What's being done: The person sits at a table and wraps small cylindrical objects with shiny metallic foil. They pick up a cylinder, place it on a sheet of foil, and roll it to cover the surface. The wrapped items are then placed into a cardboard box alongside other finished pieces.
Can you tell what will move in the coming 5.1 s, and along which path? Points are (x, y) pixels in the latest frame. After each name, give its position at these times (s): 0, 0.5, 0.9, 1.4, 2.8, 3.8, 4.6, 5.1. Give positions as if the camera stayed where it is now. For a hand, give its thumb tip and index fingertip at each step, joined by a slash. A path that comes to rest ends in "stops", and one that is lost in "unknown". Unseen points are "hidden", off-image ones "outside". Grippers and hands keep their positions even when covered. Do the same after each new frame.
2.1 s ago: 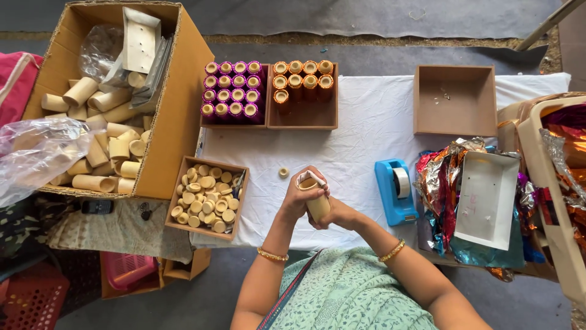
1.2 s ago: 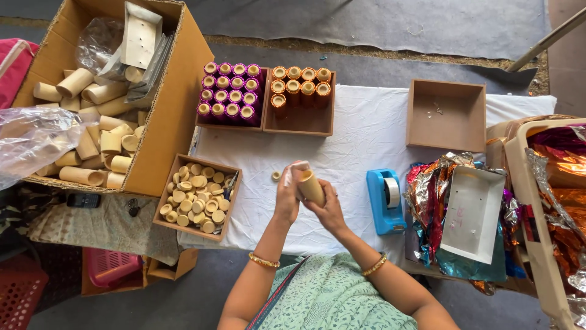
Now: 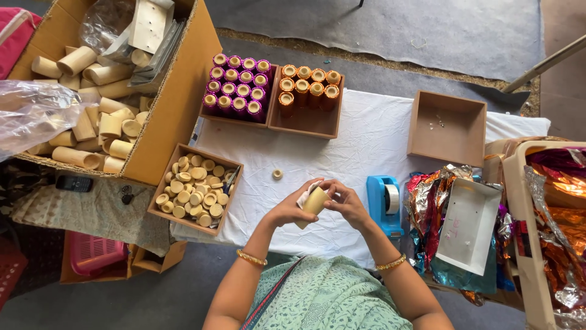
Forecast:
cardboard tube: (311, 206) (311, 203) (300, 214) (324, 169) (316, 163) stops
small white cloth: (307, 195) (299, 199) (291, 217) (267, 204) (273, 191) (276, 192) (286, 194) (286, 196)
left hand: (314, 220)/(319, 179) (311, 221)/(321, 192) (303, 233)/(304, 223) (264, 198)/(273, 197) (269, 193)/(281, 187) (281, 191)/(282, 179) (292, 192)/(297, 182) (282, 185)/(292, 181)
right hand: (323, 203)/(330, 201) (325, 201)/(328, 199) (298, 222)/(305, 213) (323, 178)/(328, 171) (274, 210)/(268, 199) (285, 200)/(281, 191) (294, 198)/(294, 195) (290, 197)/(287, 189)

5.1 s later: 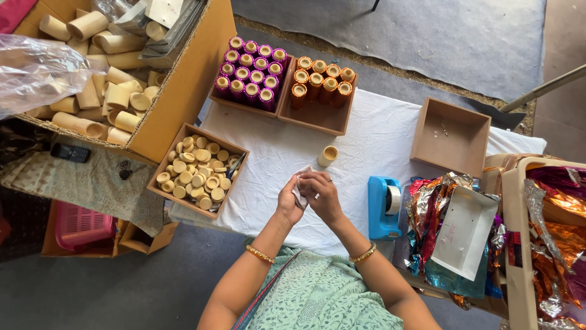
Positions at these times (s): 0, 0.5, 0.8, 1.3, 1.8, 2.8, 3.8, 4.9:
small white cloth: (301, 187) (292, 211) (277, 211) (280, 169) stops
small beige ring cap: hidden (309, 190) (308, 178) (306, 159) stops
left hand: (293, 176)/(304, 173) (289, 203)/(297, 201) (270, 205)/(276, 202) (267, 194)/(258, 188) (292, 183)/(292, 177) (331, 192)/(334, 189) (339, 203)/(343, 201) (417, 205)/(408, 204)
right hand: (304, 189)/(303, 180) (300, 193)/(302, 183) (301, 186)/(300, 164) (312, 220)/(312, 199) (349, 226)/(350, 218) (470, 268)/(477, 271) (427, 202)/(433, 207) (419, 219)/(437, 213)

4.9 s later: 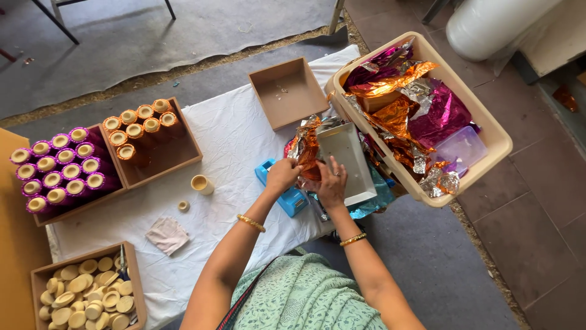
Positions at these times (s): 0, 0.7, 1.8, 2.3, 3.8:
orange and silver foil sheet: (306, 147) (234, 176) (352, 146) (346, 149) (341, 148)
left hand: (301, 166)/(296, 170) (210, 206)/(218, 207) (324, 184)/(321, 180) (315, 188)/(319, 180) (316, 185)/(321, 178)
right hand: (310, 177)/(318, 162) (298, 176)/(300, 160) (370, 155)/(372, 145) (340, 170)/(341, 168) (347, 183)/(348, 180)

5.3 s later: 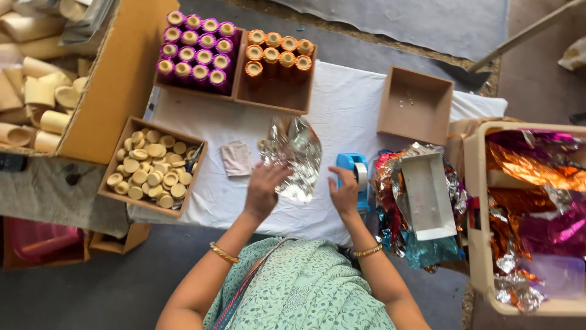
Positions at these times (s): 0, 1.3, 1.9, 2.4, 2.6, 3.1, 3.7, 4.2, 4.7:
cardboard tube: hidden (312, 162) (308, 175) (286, 180) stops
orange and silver foil sheet: (293, 158) (276, 169) (271, 158) (278, 158) stops
left hand: (272, 182)/(289, 168) (279, 197)/(284, 194) (291, 196)/(294, 172) (281, 201)/(285, 164) (281, 199)/(288, 168) (291, 196)/(296, 180) (294, 196)/(294, 190) (292, 192)/(291, 183) (284, 186)/(284, 182)
right hand: (327, 179)/(327, 168) (309, 170)/(318, 154) (313, 187)/(315, 165) (299, 189)/(294, 174) (301, 189)/(294, 173) (309, 200)/(305, 184) (306, 192)/(309, 190) (304, 192)/(301, 176) (304, 189)/(302, 174)

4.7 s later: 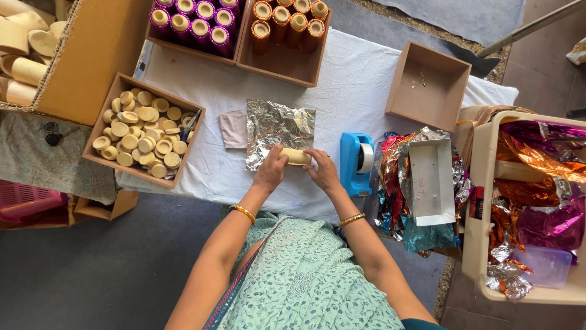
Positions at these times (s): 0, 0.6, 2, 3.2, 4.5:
left hand: (284, 162)/(285, 158) (284, 162)/(284, 161) (266, 167)/(273, 159) (298, 171)/(304, 158) (292, 152)/(301, 136)
right hand: (304, 167)/(304, 151) (306, 169)/(304, 152) (306, 170)/(302, 152) (306, 167)/(300, 146) (319, 152)/(303, 131)

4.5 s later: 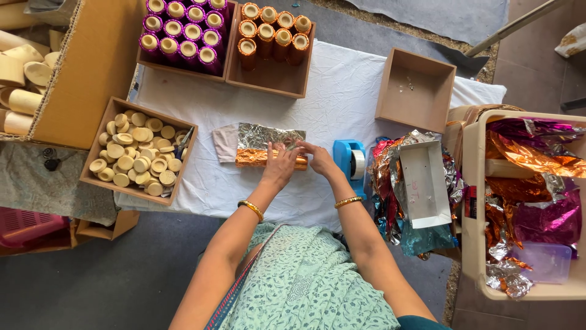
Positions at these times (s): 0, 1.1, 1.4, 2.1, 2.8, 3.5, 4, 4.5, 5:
cardboard tube: (291, 160) (287, 167) (289, 171) (289, 170) (290, 172) (292, 173) (292, 171) (292, 169) (288, 168)
orange and silver foil sheet: (270, 148) (267, 157) (271, 162) stops
left hand: (288, 163)/(296, 147) (288, 170)/(293, 156) (288, 157)/(289, 140) (284, 159)/(285, 159) (289, 168)/(290, 167) (289, 172)/(290, 171) (288, 170)/(289, 171) (287, 171)/(290, 168) (283, 174)/(289, 167)
right hand: (315, 162)/(298, 142) (298, 177)/(298, 163) (300, 179)/(299, 167) (299, 178)/(298, 167) (299, 178)/(299, 167) (305, 167)/(303, 167) (302, 178)/(301, 170) (299, 174)/(299, 171) (296, 176)/(297, 168)

